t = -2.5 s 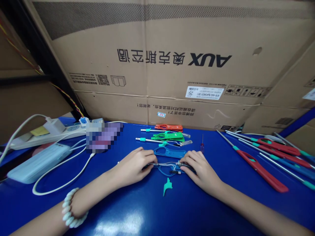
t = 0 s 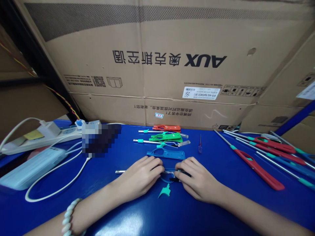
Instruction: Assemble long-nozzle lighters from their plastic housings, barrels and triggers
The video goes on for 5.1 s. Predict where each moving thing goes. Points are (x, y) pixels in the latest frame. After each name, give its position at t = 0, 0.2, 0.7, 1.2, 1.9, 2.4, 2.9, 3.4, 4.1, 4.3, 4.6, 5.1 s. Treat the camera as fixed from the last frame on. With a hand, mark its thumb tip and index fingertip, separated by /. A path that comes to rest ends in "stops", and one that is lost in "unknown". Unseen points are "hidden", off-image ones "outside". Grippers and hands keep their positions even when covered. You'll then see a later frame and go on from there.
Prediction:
left hand: (160, 173)/(163, 174) (161, 175)/(165, 177) (137, 142)/(135, 135) (151, 154)/(155, 151) (160, 176)/(167, 175) (161, 176)/(168, 174) (161, 178)/(169, 174) (162, 180)/(169, 174) (164, 181)/(169, 174) (166, 180)/(169, 173) stops

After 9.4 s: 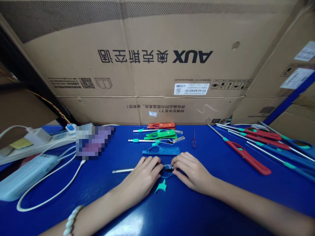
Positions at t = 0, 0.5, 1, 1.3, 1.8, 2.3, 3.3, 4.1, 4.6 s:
teal plastic trigger: (161, 186) (161, 186) (161, 186) (161, 186) (161, 186) (161, 186) (162, 183) (165, 171) (166, 170)
left hand: (159, 174)/(164, 170) (159, 173)/(162, 170) (159, 173)/(164, 170) (161, 174)/(164, 169) (159, 174)/(164, 169) (159, 175)/(163, 173) (159, 182)/(160, 184) (165, 168)/(163, 169) (166, 170)/(168, 169)

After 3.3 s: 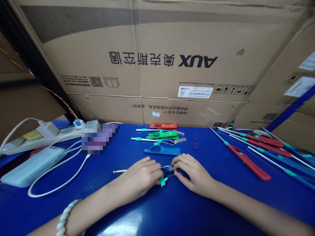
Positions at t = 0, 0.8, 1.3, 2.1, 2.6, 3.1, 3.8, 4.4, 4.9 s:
teal plastic trigger: (163, 181) (166, 170) (167, 169) (166, 170) (167, 169) (167, 170) (169, 171) stops
left hand: (160, 179)/(160, 181) (166, 167)/(164, 168) (167, 168)/(168, 167) (162, 163)/(165, 169) (162, 163)/(164, 168) (161, 164)/(164, 170) (166, 170)/(167, 170) stops

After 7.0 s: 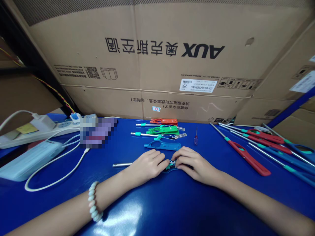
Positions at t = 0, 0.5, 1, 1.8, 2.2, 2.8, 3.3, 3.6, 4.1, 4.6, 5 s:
blue lighter body with metal barrel: (170, 167) (168, 166) (165, 165) (165, 159) stops
teal plastic trigger: (168, 167) (168, 166) (167, 165) (166, 160) stops
blue housing cover: (164, 146) (164, 146) (164, 146) (164, 146) (164, 146) (167, 146) (168, 147) (169, 149) (171, 150) (174, 156) (174, 159)
left hand: (167, 164)/(167, 163) (166, 166)/(162, 167) (159, 155)/(165, 156) (155, 150)/(160, 149) (153, 149)/(158, 148) (156, 152)/(160, 151) (154, 147)/(156, 148) (155, 148)/(158, 151) (155, 147)/(156, 151) (156, 155)/(160, 151) (154, 156)/(155, 156)
right hand: (178, 165)/(177, 171) (179, 171)/(176, 174) (179, 171)/(176, 174) (177, 164)/(174, 167) (183, 147)/(179, 146) (181, 147)/(177, 142) (184, 145)/(180, 147) (186, 145)/(182, 148) (178, 156)/(175, 147) (179, 160)/(177, 155) (181, 164)/(179, 157)

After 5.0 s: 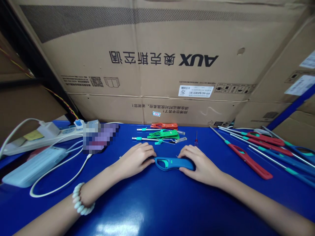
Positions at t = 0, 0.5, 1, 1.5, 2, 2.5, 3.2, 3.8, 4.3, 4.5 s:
teal plastic trigger: (166, 164) (166, 164) (166, 164) (167, 167) (168, 171) hidden hidden hidden hidden hidden
blue housing cover: (175, 163) (175, 165) (175, 165) (175, 168) (175, 170) (174, 163) (173, 160) (173, 161) (175, 169) (174, 159)
left hand: (155, 160)/(157, 160) (155, 161)/(156, 160) (155, 161)/(157, 160) (154, 162)/(155, 163) (156, 167)/(158, 165) (155, 161)/(158, 159) (159, 156)/(154, 158) (161, 161)/(158, 160) (169, 169)/(166, 167) (164, 162)/(162, 146)
right hand: (182, 168)/(180, 161) (181, 169)/(180, 162) (180, 171)/(179, 163) (180, 170)/(180, 168) (183, 174)/(182, 170) (183, 169)/(186, 169) (181, 165)/(182, 166) (183, 165)/(183, 166) (180, 169)/(180, 174) (182, 164)/(185, 166)

